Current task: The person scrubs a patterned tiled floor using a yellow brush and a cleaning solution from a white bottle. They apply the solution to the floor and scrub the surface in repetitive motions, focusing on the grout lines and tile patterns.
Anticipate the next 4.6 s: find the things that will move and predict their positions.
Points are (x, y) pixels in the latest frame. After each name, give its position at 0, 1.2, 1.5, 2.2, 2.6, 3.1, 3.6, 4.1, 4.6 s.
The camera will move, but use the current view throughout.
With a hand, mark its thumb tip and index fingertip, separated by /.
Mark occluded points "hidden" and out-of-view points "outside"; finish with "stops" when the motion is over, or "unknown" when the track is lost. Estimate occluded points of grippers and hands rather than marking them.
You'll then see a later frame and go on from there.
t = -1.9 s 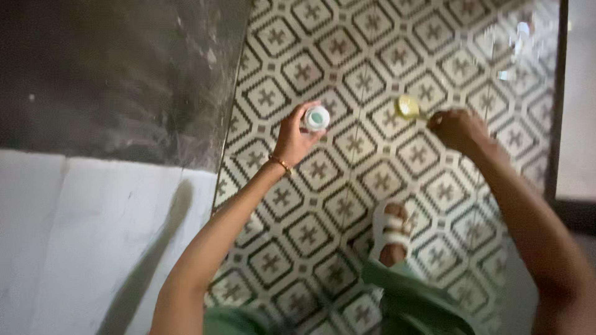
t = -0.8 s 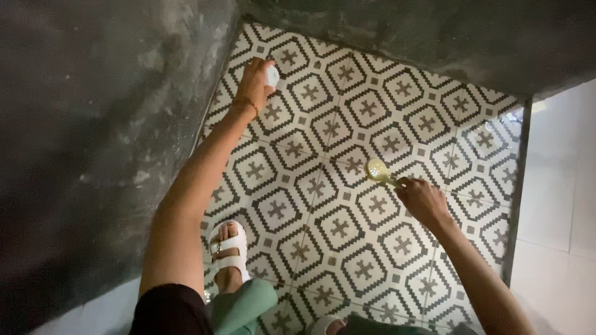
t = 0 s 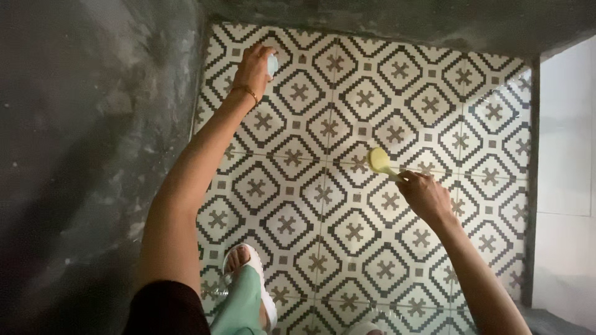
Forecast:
small white bottle: (271, 64) (420, 84) (431, 87) (417, 95) (385, 141) (407, 180) (415, 177) (410, 177) (378, 156)
yellow scrub brush: (390, 171) (417, 200) (424, 202) (416, 193) (401, 187) (395, 211) stops
left hand: (267, 78)/(272, 51) (413, 94)/(424, 73) (418, 96)/(435, 72) (410, 109)/(421, 80) (388, 155)/(385, 136) (401, 197)/(419, 170) (413, 195)/(424, 168) (408, 195)/(419, 164) (380, 170)/(385, 144)
right hand: (401, 184)/(401, 179) (423, 213)/(424, 209) (430, 215)/(430, 211) (421, 207)/(421, 203) (402, 200)/(402, 200) (414, 202)/(433, 174) (413, 210)/(431, 178) (416, 215)/(427, 178) (375, 219)/(369, 193)

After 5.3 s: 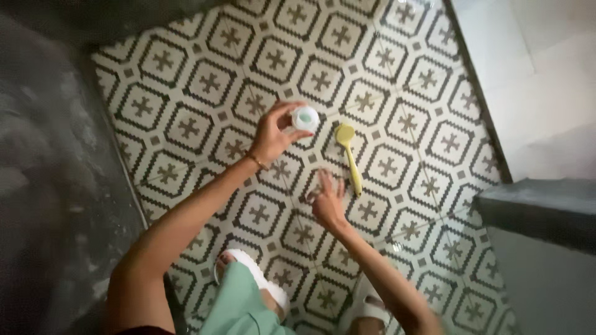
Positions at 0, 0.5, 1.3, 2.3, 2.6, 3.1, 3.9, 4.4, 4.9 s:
small white bottle: (304, 118) (320, 132) (307, 124) (348, 153) (407, 186) (492, 164) (521, 170) stops
yellow scrub brush: (351, 159) (351, 159) (351, 159) (351, 159) (351, 159) (351, 159) (351, 159) (340, 164) (328, 129)
left hand: (311, 137)/(306, 107) (323, 150)/(324, 117) (314, 136)/(306, 111) (350, 165)/(352, 144) (409, 197)/(415, 172) (453, 185)/(462, 154) (396, 162)/(402, 146) (283, 163)/(291, 152) (209, 161)/(207, 149)
right hand: (317, 194)/(312, 201) (348, 151)/(326, 122) (340, 150)/(322, 138) (393, 211)/(391, 208) (422, 193)/(437, 174) (481, 162)/(508, 155) (466, 146)/(460, 139) (334, 194)/(345, 171) (330, 132)/(341, 141)

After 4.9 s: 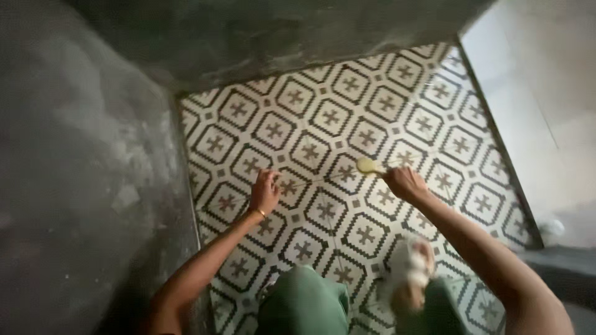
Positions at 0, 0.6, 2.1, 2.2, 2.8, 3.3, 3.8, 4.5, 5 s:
yellow scrub brush: (380, 170) (319, 70) (297, 148) (298, 110) (300, 102) (303, 100) (304, 110) (300, 104) (297, 101)
left hand: (275, 183)/(278, 173) (236, 148)/(237, 140) (248, 159)/(244, 152) (244, 160)/(243, 149) (246, 158)/(244, 149) (251, 133)/(247, 133) (279, 109)/(267, 106) (259, 126)/(259, 128) (206, 202)/(205, 190)
right hand: (384, 173)/(391, 183) (328, 72)/(328, 69) (312, 141)/(308, 139) (309, 117)/(308, 113) (309, 92)/(313, 104) (311, 87)/(309, 106) (314, 97)/(316, 112) (309, 94)/(311, 110) (310, 98)/(319, 106)

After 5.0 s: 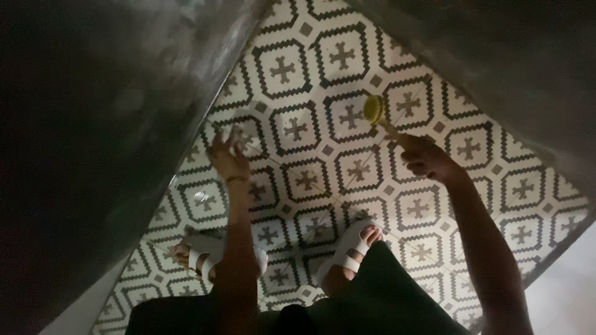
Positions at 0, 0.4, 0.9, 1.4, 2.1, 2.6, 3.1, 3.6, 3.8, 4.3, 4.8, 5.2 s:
yellow scrub brush: (387, 126) (401, 103) (418, 97) (388, 121) (436, 123) (429, 88) (417, 88) (324, 37) (315, 1) (264, 65) (242, 107) (252, 108)
left hand: (212, 144)/(220, 128) (275, 160)/(278, 153) (300, 167)/(309, 155) (311, 164)/(318, 153) (323, 156)/(331, 146) (322, 157)/(331, 147) (315, 152)/(323, 141) (284, 156)/(293, 146) (277, 158)/(286, 147) (269, 163)/(276, 152) (260, 165)/(266, 155) (249, 173)/(258, 167)
right hand: (402, 145)/(400, 157) (409, 117)/(411, 118) (410, 128)/(418, 121) (407, 139)/(405, 122) (430, 142)/(429, 146) (428, 100)/(434, 101) (414, 108)/(417, 107) (342, 54)/(340, 55) (327, 24)/(327, 22) (279, 75)/(275, 68) (261, 110)/(254, 99) (271, 110)/(263, 95)

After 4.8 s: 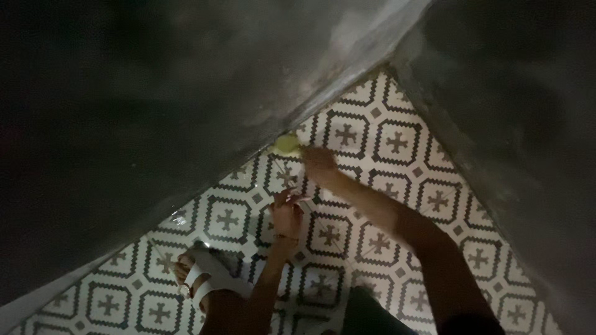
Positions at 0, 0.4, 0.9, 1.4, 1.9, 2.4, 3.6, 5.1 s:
yellow scrub brush: (298, 150) (307, 153) (329, 145) (305, 193) (326, 193) (305, 180) (349, 188) (397, 230)
left hand: (295, 206)/(305, 199) (283, 209)/(293, 207) (278, 210)/(288, 206) (285, 205)/(295, 203) (288, 209)/(299, 208) (303, 217)/(311, 218) (303, 213)/(311, 215) (332, 215)/(338, 216)
right hand: (314, 158)/(311, 147) (323, 161)/(320, 147) (341, 161)/(340, 140) (328, 195)/(325, 178) (344, 191)/(341, 179) (323, 189)/(317, 182) (354, 204)/(359, 199) (381, 270)/(380, 246)

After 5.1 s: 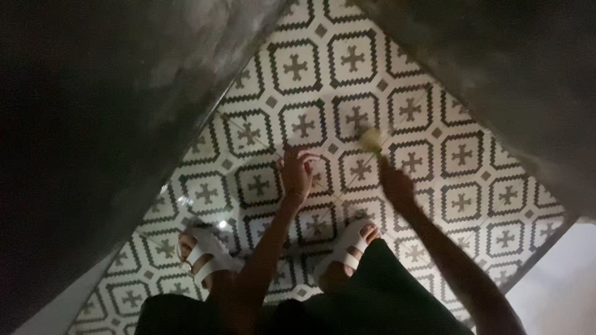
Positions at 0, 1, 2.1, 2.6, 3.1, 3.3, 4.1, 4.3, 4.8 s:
yellow scrub brush: (378, 154) (377, 175) (450, 120) (413, 123) (385, 149) (419, 119) (372, 68) (334, 95) (347, 69)
left hand: (307, 159)/(313, 157) (332, 159)/(338, 158) (327, 158)/(334, 155) (324, 156)/(330, 153) (327, 155)/(335, 155) (323, 155)/(329, 153) (300, 156)/(304, 150) (293, 153)/(296, 146) (282, 155)/(290, 149)
right hand: (371, 196)/(365, 174) (385, 191)/(387, 177) (440, 125)/(446, 132) (412, 134)/(421, 133) (389, 158)/(397, 149) (400, 139)/(408, 126) (375, 81)/(381, 77) (351, 100)/(355, 95) (353, 79)/(363, 93)

